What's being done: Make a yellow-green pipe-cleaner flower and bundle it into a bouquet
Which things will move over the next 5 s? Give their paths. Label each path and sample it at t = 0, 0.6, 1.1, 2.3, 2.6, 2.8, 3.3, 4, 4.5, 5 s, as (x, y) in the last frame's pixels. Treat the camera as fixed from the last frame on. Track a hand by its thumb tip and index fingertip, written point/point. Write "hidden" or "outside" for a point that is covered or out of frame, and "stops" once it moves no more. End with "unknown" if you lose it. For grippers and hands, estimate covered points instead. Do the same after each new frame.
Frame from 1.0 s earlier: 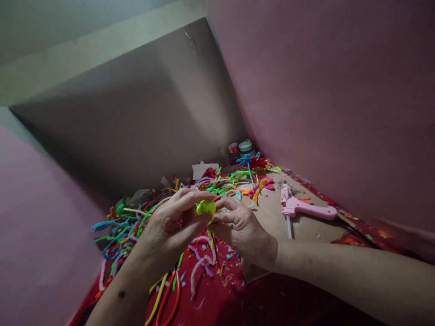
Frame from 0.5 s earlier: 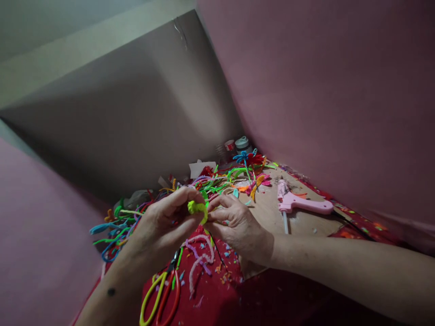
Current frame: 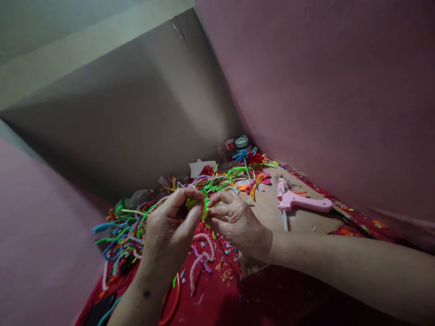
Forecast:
yellow-green pipe-cleaner flower: (203, 209) (200, 211) (191, 217) (208, 205) (209, 206) (211, 204) (205, 209) (214, 206) (207, 211) (210, 210)
left hand: (201, 204)/(204, 203) (199, 202)/(201, 202) (185, 202)/(195, 199) (210, 231)/(210, 224) (205, 231)/(210, 233) (207, 229)/(214, 227) (209, 229)/(210, 238) (212, 233)/(214, 230) (208, 230)/(212, 235) (212, 234)/(215, 234)
right hand: (206, 219)/(205, 228) (208, 214)/(205, 222) (199, 227)/(194, 236) (202, 216)/(198, 217) (199, 220)/(198, 219) (201, 219)/(201, 216) (202, 228)/(199, 228) (208, 223)/(209, 220) (204, 230)/(200, 227) (204, 231)/(203, 225)

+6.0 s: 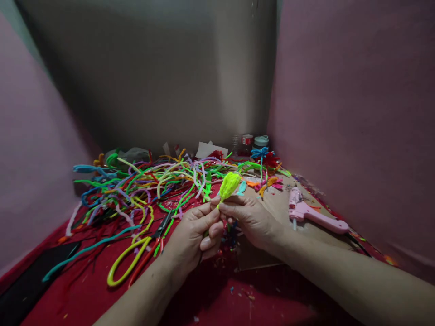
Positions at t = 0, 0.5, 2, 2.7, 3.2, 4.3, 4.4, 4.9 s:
yellow-green pipe-cleaner flower: (228, 188) (231, 187) (220, 220) (216, 210) (219, 216) (224, 212) (224, 212) (217, 208)
left hand: (223, 209)/(223, 214) (221, 206)/(222, 222) (214, 230)/(232, 227) (213, 217)/(215, 218) (216, 219)/(232, 214) (225, 216)/(230, 215) (226, 216)/(231, 215) (233, 212)/(235, 205)
right hand: (219, 208)/(216, 207) (224, 201)/(215, 206) (223, 217)/(218, 221) (222, 216)/(216, 220) (223, 215)/(219, 221) (223, 216)/(219, 223) (223, 216)/(220, 223) (225, 213)/(222, 224)

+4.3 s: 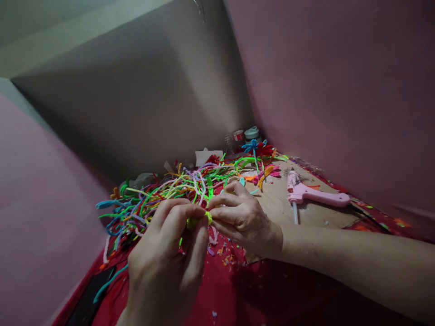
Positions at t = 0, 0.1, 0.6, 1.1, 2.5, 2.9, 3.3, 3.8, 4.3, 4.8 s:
yellow-green pipe-cleaner flower: (207, 217) (207, 218) (200, 216) (211, 194) (219, 189) (214, 190) (217, 188) (222, 182) (220, 187) (223, 189)
left hand: (204, 222)/(208, 220) (204, 222)/(208, 220) (210, 217)/(211, 210) (186, 191)/(188, 191) (218, 210)/(221, 216) (218, 207)/(218, 218) (212, 206)/(219, 214) (222, 209)/(223, 208) (221, 211)/(225, 220) (225, 210)/(227, 224)
right hand: (211, 220)/(209, 227) (210, 220)/(210, 227) (210, 218)/(213, 227) (208, 209)/(206, 211) (210, 207)/(210, 207) (212, 208)/(208, 210) (215, 206)/(211, 207) (218, 197)/(218, 197) (216, 203)/(213, 200) (219, 203)/(213, 201)

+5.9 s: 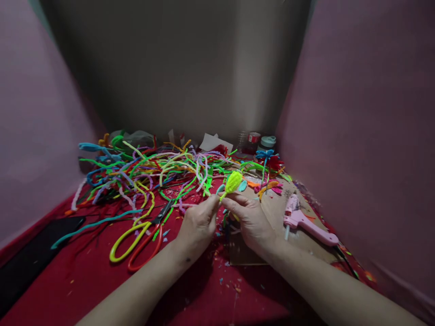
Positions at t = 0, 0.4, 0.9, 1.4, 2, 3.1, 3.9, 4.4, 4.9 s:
yellow-green pipe-cleaner flower: (232, 185) (230, 184) (234, 186) (234, 188) (231, 184) (239, 178) (248, 169) (252, 168) (265, 160)
small round thread spool: hidden hidden hidden hidden hidden hidden (245, 196) (247, 194) (254, 185)
left hand: (216, 206)/(223, 209) (224, 203)/(222, 214) (225, 203)/(225, 215) (221, 212)/(223, 213) (225, 204)/(223, 217) (221, 202)/(223, 215) (228, 217)/(221, 221) (227, 211)/(222, 219) (216, 215)/(214, 223)
right hand: (223, 202)/(219, 197) (222, 201)/(216, 197) (224, 203)/(220, 196) (223, 204)/(219, 198) (222, 204)/(215, 197) (227, 194)/(225, 192) (242, 183)/(234, 180) (246, 181)/(237, 180) (260, 171)/(254, 170)

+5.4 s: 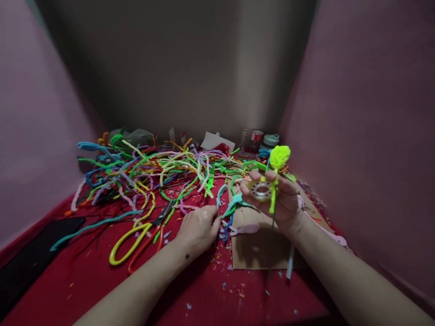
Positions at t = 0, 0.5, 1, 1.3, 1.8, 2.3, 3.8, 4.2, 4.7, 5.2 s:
yellow-green pipe-cleaner flower: (278, 163) (235, 254) (240, 246) (261, 187) (246, 180) (246, 185) (237, 185) (236, 183) (240, 187) (241, 189)
small round thread spool: (262, 190) (256, 199) (250, 210) (246, 216) (241, 207) hidden hidden hidden hidden hidden
left hand: (218, 217)/(217, 224) (216, 217)/(215, 225) (218, 216)/(216, 225) (217, 208)/(215, 219) (232, 206)/(230, 194) (222, 205)/(231, 198) (221, 207)/(227, 208) (226, 206)/(226, 212) (229, 205)/(231, 214) (221, 209)/(224, 202)
right hand: (278, 179)/(271, 181) (256, 280)/(238, 288) (255, 270)/(246, 276) (261, 209)/(253, 212) (235, 194)/(233, 190) (232, 195)/(231, 199) (226, 198)/(224, 205) (227, 201)/(220, 204) (227, 205)/(222, 195) (227, 203)/(225, 200)

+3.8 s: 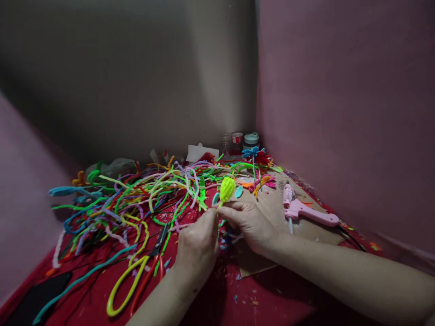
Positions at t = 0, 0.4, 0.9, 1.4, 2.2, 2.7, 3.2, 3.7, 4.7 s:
left hand: (215, 219)/(221, 218) (218, 217)/(220, 223) (221, 216)/(226, 224) (215, 220)/(218, 213) (218, 214)/(219, 220) (219, 214)/(221, 226) (222, 216)/(218, 234) (219, 215)/(214, 229) (221, 223)/(217, 214)
right hand: (216, 210)/(217, 217) (217, 213)/(211, 217) (218, 216)/(211, 208) (217, 214)/(215, 212) (217, 212)/(210, 213) (218, 215)/(217, 215) (217, 211)/(221, 217) (217, 215)/(213, 216) (219, 211)/(217, 210)

